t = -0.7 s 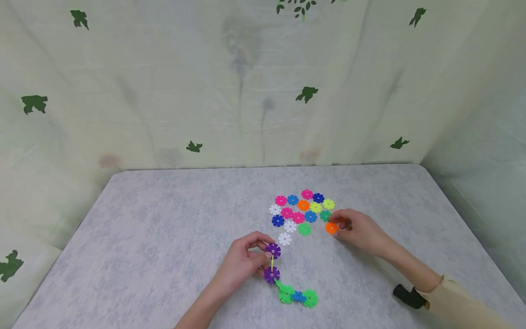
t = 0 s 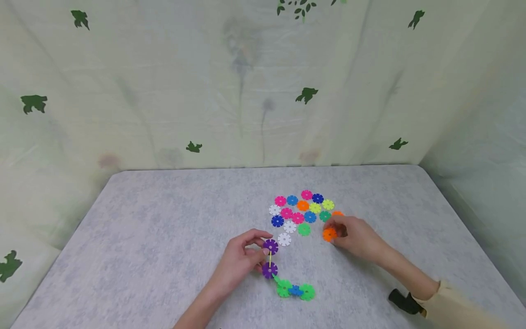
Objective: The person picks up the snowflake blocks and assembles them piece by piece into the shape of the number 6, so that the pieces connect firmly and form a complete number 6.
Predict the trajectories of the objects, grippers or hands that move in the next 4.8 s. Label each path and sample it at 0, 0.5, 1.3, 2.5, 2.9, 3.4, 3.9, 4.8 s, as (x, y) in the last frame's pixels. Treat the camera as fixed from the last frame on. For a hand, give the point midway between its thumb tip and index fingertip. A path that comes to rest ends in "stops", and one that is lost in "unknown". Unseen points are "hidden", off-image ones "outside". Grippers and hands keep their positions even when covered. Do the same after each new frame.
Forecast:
chain of purple, green, yellow and blue snowflake blocks: (270, 271) (268, 269) (271, 274) (277, 286) (278, 281) (274, 280) stops
orange snowflake block: (330, 235) (317, 243) (296, 246) (287, 251) (282, 248) (279, 245) stops
left hand: (263, 245) (260, 243) (265, 247) (275, 255) (270, 254) (267, 253) stops
right hand: (322, 236) (309, 239) (288, 241) (282, 251) (290, 240) (317, 224) (333, 215) (327, 219)

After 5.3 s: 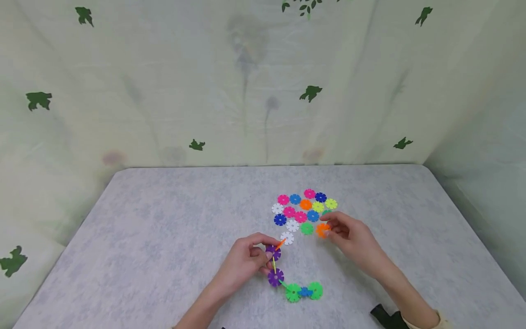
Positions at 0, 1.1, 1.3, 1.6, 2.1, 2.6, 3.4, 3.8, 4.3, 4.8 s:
chain of purple, green, yellow and blue snowflake blocks: (276, 278) (276, 280) (278, 282) (277, 282) (276, 287) (282, 286) (284, 300) stops
orange snowflake block: (280, 244) (283, 250) (283, 251) (284, 253) (286, 260) (285, 255) (276, 267) stops
orange snowflake block: (323, 231) (295, 243) (296, 245) (295, 247) (294, 251) (293, 245) (280, 254) (278, 256) stops
left hand: (267, 252) (270, 253) (272, 254) (273, 256) (275, 260) (275, 254) (272, 252) stops
right hand: (316, 229) (288, 240) (287, 241) (287, 245) (286, 250) (286, 243) (286, 243) (281, 236) (280, 240) (284, 242)

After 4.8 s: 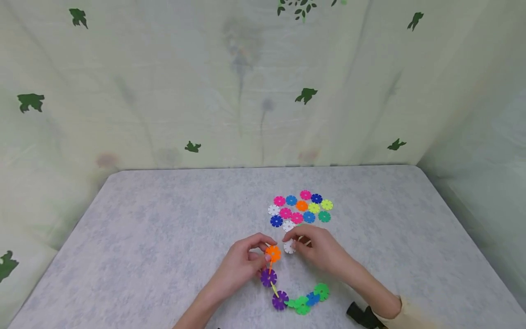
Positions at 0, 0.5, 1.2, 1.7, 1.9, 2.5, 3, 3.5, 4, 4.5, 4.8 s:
chain of purple, green, yellow and blue snowflake blocks: (280, 301) (280, 301) (280, 307) (281, 311) (280, 303) (269, 285) (269, 286) stops
orange snowflake block: (270, 266) (272, 266) (273, 273) (273, 275) (270, 269) (256, 255) (256, 256) (257, 258) stops
orange snowflake block: (273, 254) (275, 254) (277, 260) (277, 261) (274, 256) (258, 245) (258, 245) (259, 246) (261, 246) (263, 249) (264, 250)
white snowflake block: (289, 246) (288, 247) (285, 254) (283, 257) (283, 250) (267, 237) (267, 238) (269, 240) (271, 241) (273, 243) (274, 244)
light green snowflake block: (303, 228) (303, 228) (303, 228) (303, 228) (303, 228) (303, 228) (304, 230) (304, 236) (290, 237) (286, 238) (284, 239)
left hand: (266, 252) (267, 253) (270, 258) (271, 256) (266, 252) (254, 242) (253, 242) (254, 244) (256, 243) (259, 245) (260, 246)
right hand: (280, 243) (282, 246) (280, 253) (278, 255) (279, 248) (299, 226) (296, 233) (296, 236) (282, 235) (277, 235) (274, 237)

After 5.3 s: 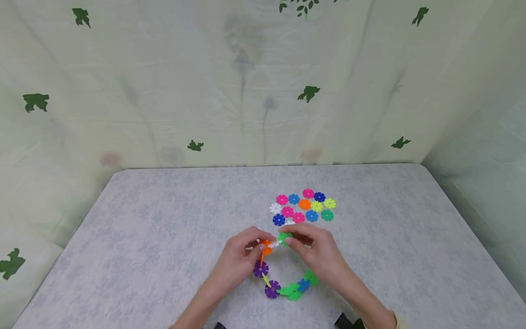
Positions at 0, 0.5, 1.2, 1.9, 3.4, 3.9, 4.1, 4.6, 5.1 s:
chain of purple, green, yellow and blue snowflake blocks: (273, 290) (281, 297) (284, 297) (283, 296) (284, 299) (288, 300) stops
orange snowflake block: (262, 260) (262, 271) (259, 276) (258, 273) (261, 277) (265, 279) stops
orange snowflake block: (266, 248) (263, 261) (255, 264) (254, 261) (258, 265) (260, 267) stops
white snowflake block: (275, 244) (269, 251) (260, 252) (258, 249) (264, 254) stops
light green snowflake block: (284, 239) (275, 242) (266, 242) (263, 239) (270, 243) (271, 244) stops
teal green snowflake block: (327, 215) (327, 215) (327, 215) (327, 215) (294, 234) (284, 239) (284, 239) (281, 244) (280, 245)
right hand: (275, 237) (272, 239) (298, 225) (320, 213) (287, 232) (280, 239) (279, 240) (277, 244) (275, 247)

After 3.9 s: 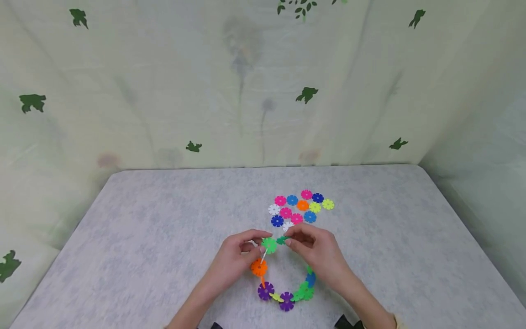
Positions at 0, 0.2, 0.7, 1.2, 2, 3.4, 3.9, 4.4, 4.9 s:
light blue snowflake block: (310, 217) (310, 217) (310, 217) (310, 217) (310, 217) (310, 220) (314, 225) (298, 233) (290, 237)
right hand: (278, 240) (278, 241) (275, 245) (274, 248) (277, 237) (303, 222) (303, 224) (290, 230) (284, 234)

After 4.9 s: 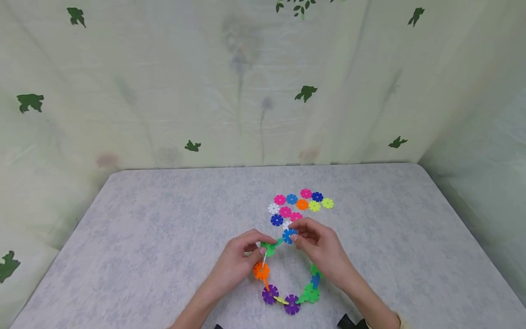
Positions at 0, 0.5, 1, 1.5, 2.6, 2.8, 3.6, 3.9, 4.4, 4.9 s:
chain of purple, green, yellow and blue snowflake blocks: (292, 304) (296, 304) (295, 304) (297, 304) (304, 296) (304, 292) (307, 291) (307, 292) stops
orange snowflake block: (266, 285) (269, 285) (268, 284) (270, 285) (272, 293) (273, 291) (276, 293) (276, 295) (276, 295) (279, 299)
orange snowflake block: (261, 271) (264, 272) (263, 271) (265, 272) (263, 285) (263, 284) (266, 287) (266, 289) (266, 289) (269, 293)
white snowflake block: (265, 259) (266, 259) (266, 259) (267, 260) (258, 275) (258, 273) (261, 276) (261, 278) (261, 277) (265, 282)
light green snowflake block: (268, 248) (268, 247) (270, 248) (270, 248) (255, 263) (254, 261) (256, 264) (257, 266) (257, 265) (260, 269)
teal green snowflake block: (279, 242) (278, 241) (280, 242) (279, 244) (258, 252) (257, 251) (258, 254) (260, 256) (260, 255) (264, 258)
light blue snowflake block: (289, 236) (288, 235) (288, 237) (287, 239) (263, 240) (262, 239) (262, 242) (264, 244) (264, 243) (269, 247)
pink snowflake block: (296, 217) (296, 217) (296, 217) (296, 217) (296, 217) (296, 217) (298, 221) (300, 223) (289, 236) (282, 241)
left hand: (264, 246) (264, 246) (265, 246) (265, 247) (256, 237) (255, 238) (255, 241) (257, 242) (257, 241) (262, 244)
right hand: (283, 233) (280, 233) (281, 234) (280, 236) (288, 227) (293, 221) (291, 221) (291, 223) (282, 234) (274, 241)

